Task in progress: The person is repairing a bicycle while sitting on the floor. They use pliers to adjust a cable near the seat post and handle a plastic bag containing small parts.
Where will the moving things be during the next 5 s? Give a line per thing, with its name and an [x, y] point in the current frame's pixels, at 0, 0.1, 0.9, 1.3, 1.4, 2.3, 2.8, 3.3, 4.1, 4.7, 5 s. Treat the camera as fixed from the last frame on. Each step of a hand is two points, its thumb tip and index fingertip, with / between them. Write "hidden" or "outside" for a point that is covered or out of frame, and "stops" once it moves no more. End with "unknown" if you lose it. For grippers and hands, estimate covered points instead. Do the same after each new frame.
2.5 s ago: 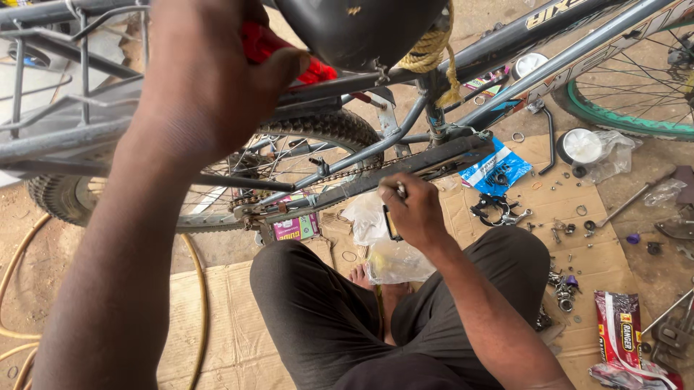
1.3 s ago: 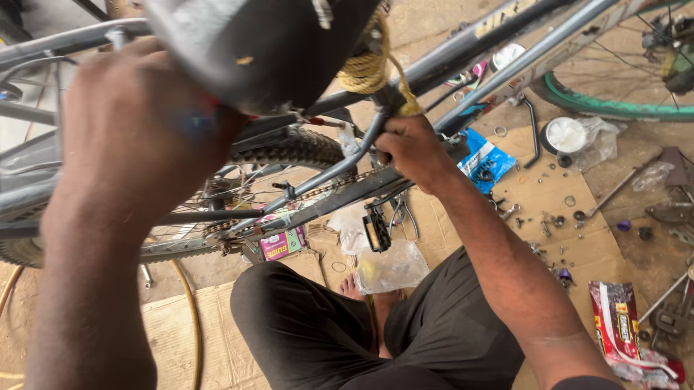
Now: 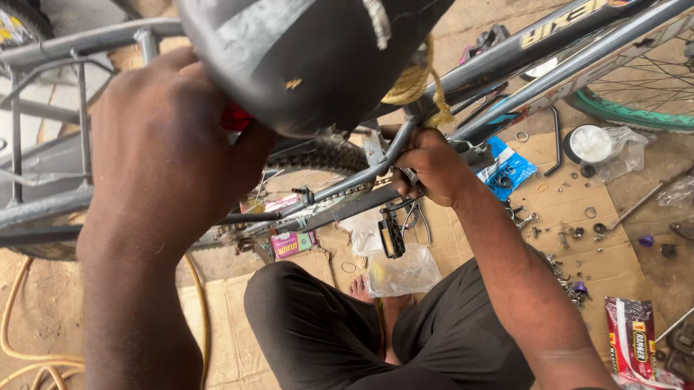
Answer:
small steel wrench: [408, 172] [409, 173] [395, 157] [394, 156] [393, 156] [405, 163] [412, 157] [389, 161] [400, 159] [410, 156] [409, 164]
left hand: [269, 115]/[252, 108] [269, 120]/[252, 109] [258, 106]/[237, 106] [250, 104]/[245, 106] [246, 107]/[241, 107] [259, 105]/[246, 97] [274, 114]/[250, 105] [265, 114]/[247, 104] [268, 111]/[247, 109] [269, 115]/[247, 110] [280, 117]/[251, 105]
right hand: [393, 162]/[381, 153] [392, 162]/[376, 147] [387, 168]/[378, 164] [395, 159]/[394, 165] [391, 164]/[388, 171] [406, 151]/[401, 159] [399, 163]/[398, 175] [380, 178]/[367, 186] [366, 184]/[356, 187] [412, 153]/[407, 165] [404, 161]/[396, 168]

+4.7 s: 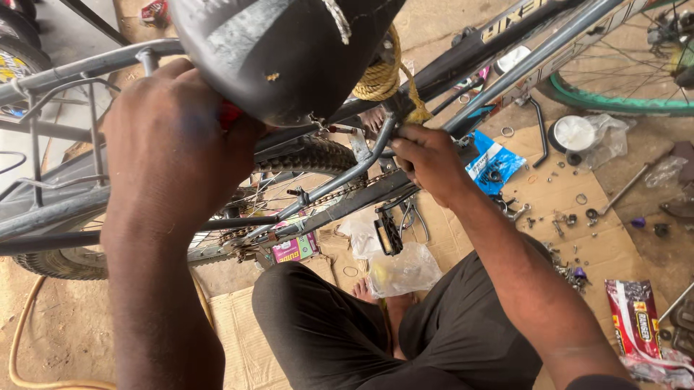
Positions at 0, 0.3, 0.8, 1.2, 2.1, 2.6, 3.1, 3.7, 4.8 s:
small steel wrench: [397, 148] [397, 156] hidden hidden [402, 154] [382, 161] [390, 155] [400, 149] [395, 156]
red-handled pliers: [230, 113] [235, 114] [235, 114] [238, 109] [238, 107] [234, 105] [246, 108] [247, 104] [244, 110]
left hand: [262, 112]/[242, 109] [273, 112]/[246, 104] [263, 109]/[238, 105] [262, 111]/[238, 99] [259, 106]/[236, 102] [251, 105]/[236, 95] [259, 105]/[237, 96] [262, 102]/[243, 91] [257, 107]/[234, 100]
right hand: [399, 145]/[395, 156] [392, 153]/[386, 161] [353, 176]/[345, 179] [395, 147]/[390, 156] [391, 155]/[389, 167] [382, 166]/[380, 174] [366, 163]/[362, 165] [395, 148]/[387, 154] [392, 156]/[388, 166]

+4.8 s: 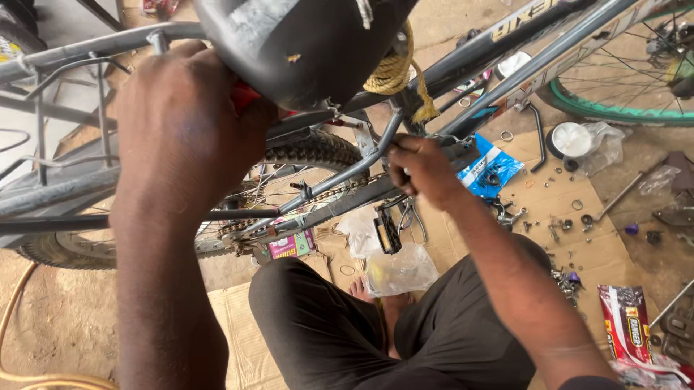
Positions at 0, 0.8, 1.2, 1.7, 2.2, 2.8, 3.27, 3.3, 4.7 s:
left hand: [259, 92]/[235, 85] [264, 87]/[248, 81] [269, 95]/[237, 80] [266, 82]/[252, 82] [263, 84]/[252, 89] [247, 75]/[235, 84] [267, 87]/[242, 84] [268, 89]/[243, 82] [261, 94]/[242, 95]
right hand: [393, 148]/[388, 159] [390, 147]/[381, 150] [374, 147]/[373, 153] [392, 146]/[389, 158] [396, 138]/[395, 150] [360, 159]/[353, 158] [387, 144]/[382, 148] [384, 147]/[379, 148] [395, 157]/[387, 154]

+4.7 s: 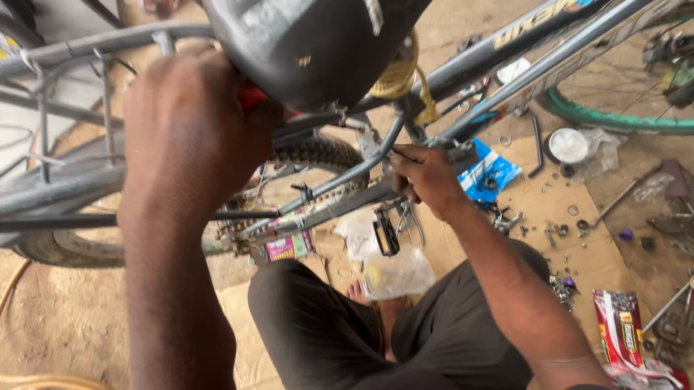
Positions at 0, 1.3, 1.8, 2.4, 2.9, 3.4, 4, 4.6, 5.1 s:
small steel wrench: [398, 154] [408, 147] [401, 155] [396, 157] [392, 171] [410, 148] [388, 154] [386, 136] hidden
left hand: [269, 100]/[251, 101] [291, 111]/[277, 81] [289, 98]/[275, 75] [286, 92]/[273, 69] [289, 104]/[278, 81] [239, 94]/[246, 83] [247, 84]/[226, 92] [234, 75]/[228, 96] [267, 94]/[256, 92]
right hand: [396, 165]/[387, 162] [376, 141]/[375, 132] [366, 139]/[368, 137] [363, 140]/[372, 138] [382, 139]/[378, 129] [411, 161]/[410, 158] [382, 165]/[377, 159] [394, 148]/[385, 152] [352, 173]/[360, 148]

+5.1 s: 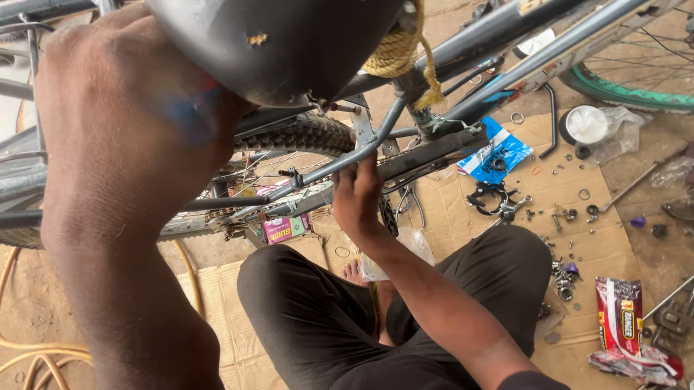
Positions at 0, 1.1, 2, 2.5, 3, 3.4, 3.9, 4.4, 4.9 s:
red-handled pliers: [208, 87] [207, 76] [229, 94] [223, 89] [229, 78] [218, 83] [217, 83] [216, 88] [214, 78]
left hand: [234, 78]/[220, 77] [235, 75]/[208, 79] [255, 87]/[228, 73] [246, 87]/[219, 73] [261, 79]/[232, 60] [258, 91]/[226, 75] [245, 74]/[224, 76] [254, 84]/[220, 84] [239, 75]/[218, 75]
right hand: [349, 162]/[358, 134] [390, 149]/[381, 150] [399, 137]/[393, 142] [396, 157]/[387, 145] [417, 125]/[411, 133] [360, 169]/[358, 150] [401, 127]/[392, 132] [408, 123]/[405, 130] [351, 162]/[347, 161]

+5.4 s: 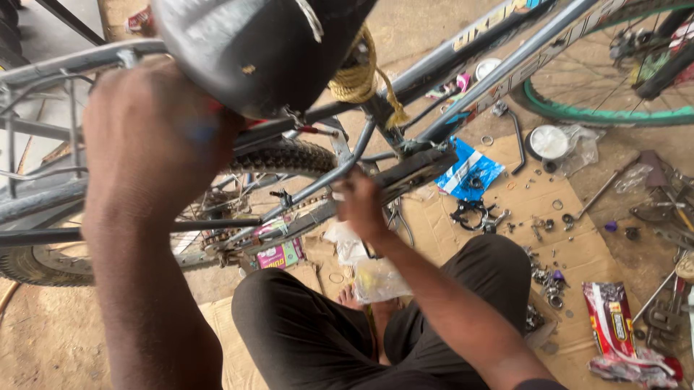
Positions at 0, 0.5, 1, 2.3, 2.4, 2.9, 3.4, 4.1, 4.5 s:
small steel wrench: [354, 148] [370, 148] [345, 154] [349, 161] [356, 175] [363, 168] [370, 160] [377, 158] [383, 157]
red-handled pliers: [214, 107] [211, 110] [209, 113] [216, 116] [216, 116] [220, 113] [216, 103] [221, 114] [217, 121]
left hand: [228, 98]/[208, 107] [201, 94]/[190, 114] [229, 109]/[216, 115] [233, 102]/[220, 110] [239, 111]/[218, 112] [246, 108]/[220, 110] [225, 104]/[219, 98] [246, 107]/[219, 106] [252, 109]/[218, 112]
right hand: [343, 168]/[337, 168] [377, 154]/[370, 158] [334, 184]/[334, 172] [343, 186]/[342, 170] [353, 189]/[352, 171] [372, 163]/[367, 160] [367, 178]/[360, 161] [373, 160]/[367, 168] [379, 159]/[372, 165]

